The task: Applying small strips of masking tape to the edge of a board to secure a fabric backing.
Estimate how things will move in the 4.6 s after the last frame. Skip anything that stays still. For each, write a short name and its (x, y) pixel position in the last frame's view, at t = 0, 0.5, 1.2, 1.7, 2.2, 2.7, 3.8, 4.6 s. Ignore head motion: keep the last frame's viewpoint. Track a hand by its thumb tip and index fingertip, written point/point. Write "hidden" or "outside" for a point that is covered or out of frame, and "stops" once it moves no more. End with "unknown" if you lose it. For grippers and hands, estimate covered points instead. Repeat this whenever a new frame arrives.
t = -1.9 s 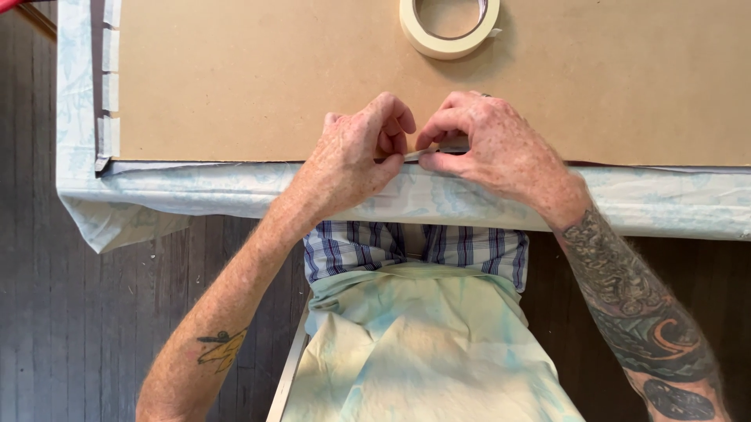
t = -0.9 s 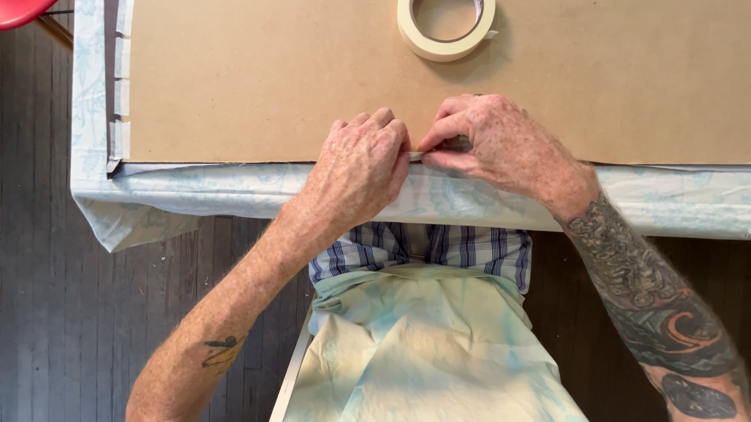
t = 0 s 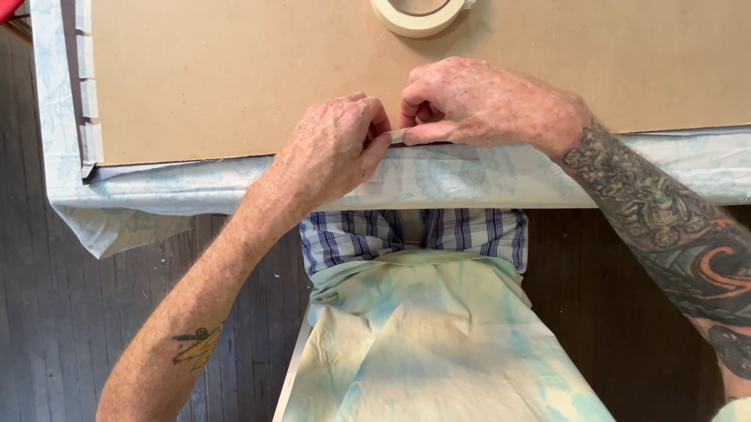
left hand: (381, 133)/(376, 141) (386, 137)/(379, 146) (388, 131)/(373, 141) (387, 125)/(361, 138) (374, 125)/(366, 137) (384, 132)/(373, 133) (407, 183)/(406, 149) (396, 172)/(384, 141)
right hand: (406, 138)/(417, 137) (405, 141)/(416, 135) (401, 137)/(425, 133) (398, 132)/(425, 132) (400, 131)/(433, 138) (402, 144)/(425, 140) (444, 134)/(438, 128) (444, 139)/(417, 127)

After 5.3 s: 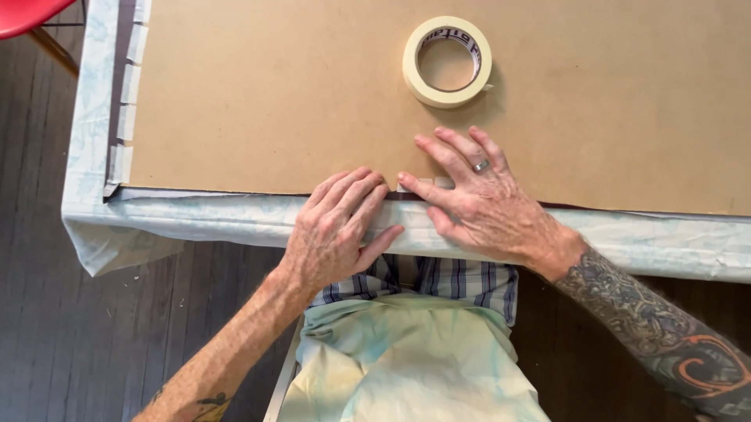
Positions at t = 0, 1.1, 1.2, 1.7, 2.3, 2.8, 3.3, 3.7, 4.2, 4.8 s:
roll of masking tape: (447, 62) (452, 54) (444, 57) (455, 69) (446, 47) (439, 68) stops
small strip of masking tape: hidden hidden (492, 94) (525, 101) (476, 141) (406, 202) (387, 193) (383, 192) stops
left hand: (404, 225)/(386, 188) (448, 101)/(480, 68) (457, 99)/(490, 68) (498, 98)/(506, 89) (475, 85)/(498, 50) (384, 161)/(390, 145) (381, 187)/(383, 186) (374, 184)/(369, 183) (374, 185)/(368, 189) (373, 185)/(369, 190)
right hand: (433, 206)/(400, 175) (488, 94)/(498, 63) (497, 103)/(509, 73) (503, 98)/(515, 85) (471, 160)/(470, 133) (404, 216)/(394, 147) (388, 190)/(393, 183) (388, 187)/(396, 184) (385, 190)/(394, 190) (381, 194)/(392, 187)

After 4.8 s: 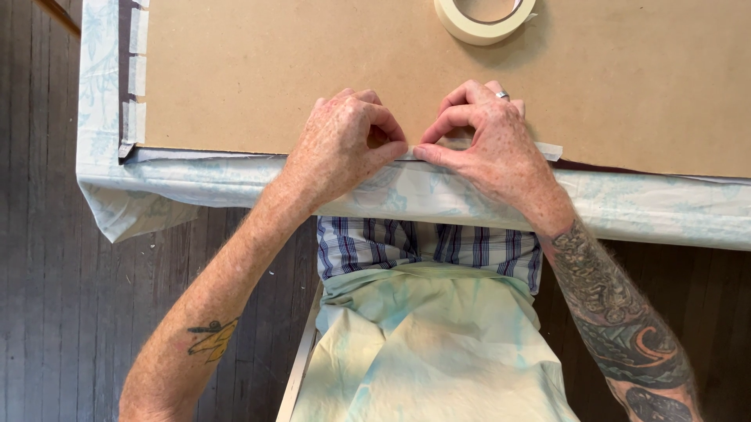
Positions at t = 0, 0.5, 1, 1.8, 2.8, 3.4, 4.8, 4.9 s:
left hand: (404, 146)/(400, 151) (384, 153)/(399, 152) (397, 153)/(398, 150) (404, 155)/(396, 156) (397, 148)/(388, 154) (398, 146)/(388, 153) (394, 133)/(373, 146) (394, 135)/(374, 145)
right hand: (414, 155)/(426, 148) (435, 154)/(423, 147) (417, 159)/(419, 136) (428, 155)/(423, 151) (416, 153)/(420, 151) (419, 156)/(426, 155) (409, 144)/(434, 144) (409, 146)/(430, 143)

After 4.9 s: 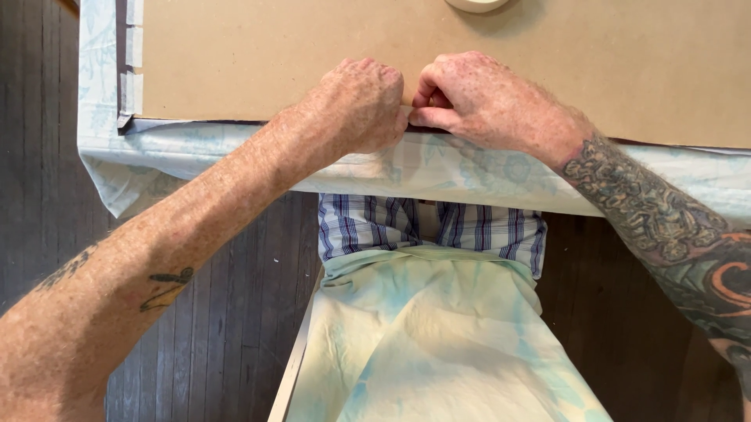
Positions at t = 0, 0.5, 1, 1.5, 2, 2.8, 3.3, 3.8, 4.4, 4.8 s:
left hand: (395, 111)/(375, 121) (394, 112)/(383, 111) (392, 127)/(375, 118) (358, 84)/(370, 83) (404, 175)/(379, 129) (412, 169)/(386, 112) (414, 152)/(383, 93) (421, 161)/(387, 93) (414, 188)/(390, 136) (391, 177)/(369, 137)
right hand: (408, 118)/(430, 116) (414, 125)/(428, 113) (427, 123)/(437, 114) (425, 98)/(429, 93) (416, 163)/(391, 93) (431, 155)/(408, 107) (453, 124)/(436, 106) (451, 111)/(439, 90) (418, 122)/(430, 127) (395, 125)/(415, 129)

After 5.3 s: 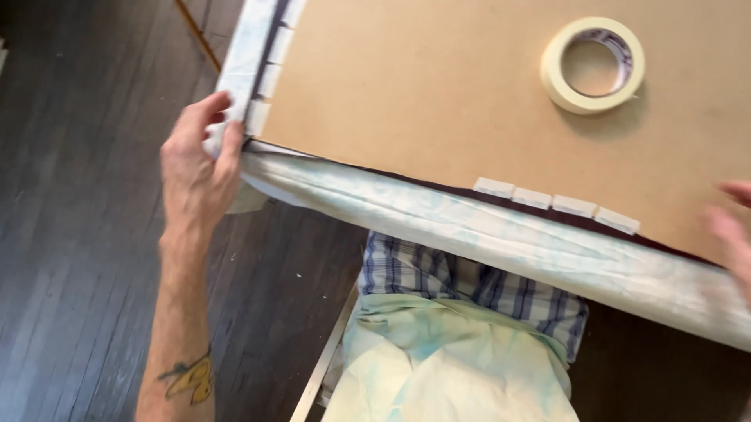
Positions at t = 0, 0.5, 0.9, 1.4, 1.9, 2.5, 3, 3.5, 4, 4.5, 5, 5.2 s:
roll of masking tape: (593, 64) (593, 64) (593, 64) (593, 64) (641, 72) (645, 103) (648, 93) (638, 76) (642, 124) stops
large brown board with dark fabric backing: (528, 94) (559, 105) (565, 112) (586, 111) stops
small strip of masking tape: hidden hidden hidden hidden hidden (712, 160) (733, 138) (614, 217) (532, 221) (502, 196) (489, 194) (489, 192)
left hand: (238, 124)/(229, 95) (248, 88)/(249, 85) (255, 97)/(258, 96) (384, 118)/(379, 80) (633, 121)/(671, 96) (677, 151)/(686, 144) (711, 128)/(707, 121) (651, 120)/(720, 79) (512, 184)/(514, 161) (489, 197)/(498, 189) (479, 187)/(482, 185) (479, 183)/(471, 188)

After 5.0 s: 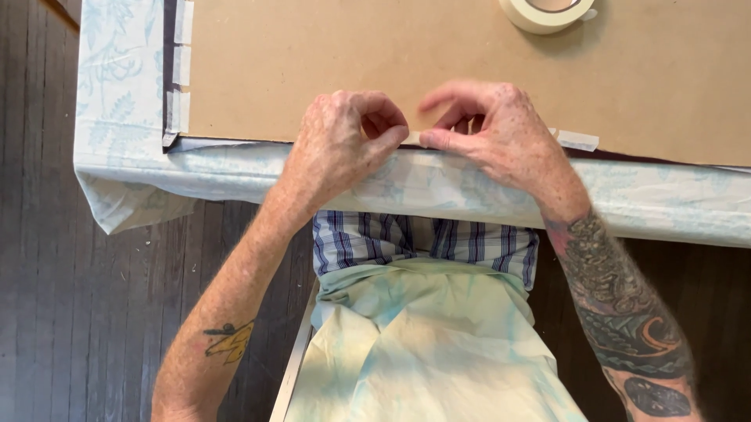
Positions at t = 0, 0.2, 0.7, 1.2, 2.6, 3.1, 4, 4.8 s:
left hand: (402, 133)/(405, 130) (403, 129)/(397, 136) (399, 131)/(393, 140) (397, 131)/(394, 138) (387, 134)/(399, 137) (404, 138)/(396, 141) (400, 140)/(391, 143) (394, 131)/(379, 140)
right hand: (418, 137)/(418, 123) (418, 134)/(424, 135) (417, 137)/(429, 140) (417, 138)/(427, 138) (439, 138)/(423, 136) (430, 144)/(424, 135) (416, 146)/(423, 139) (408, 140)/(426, 142)

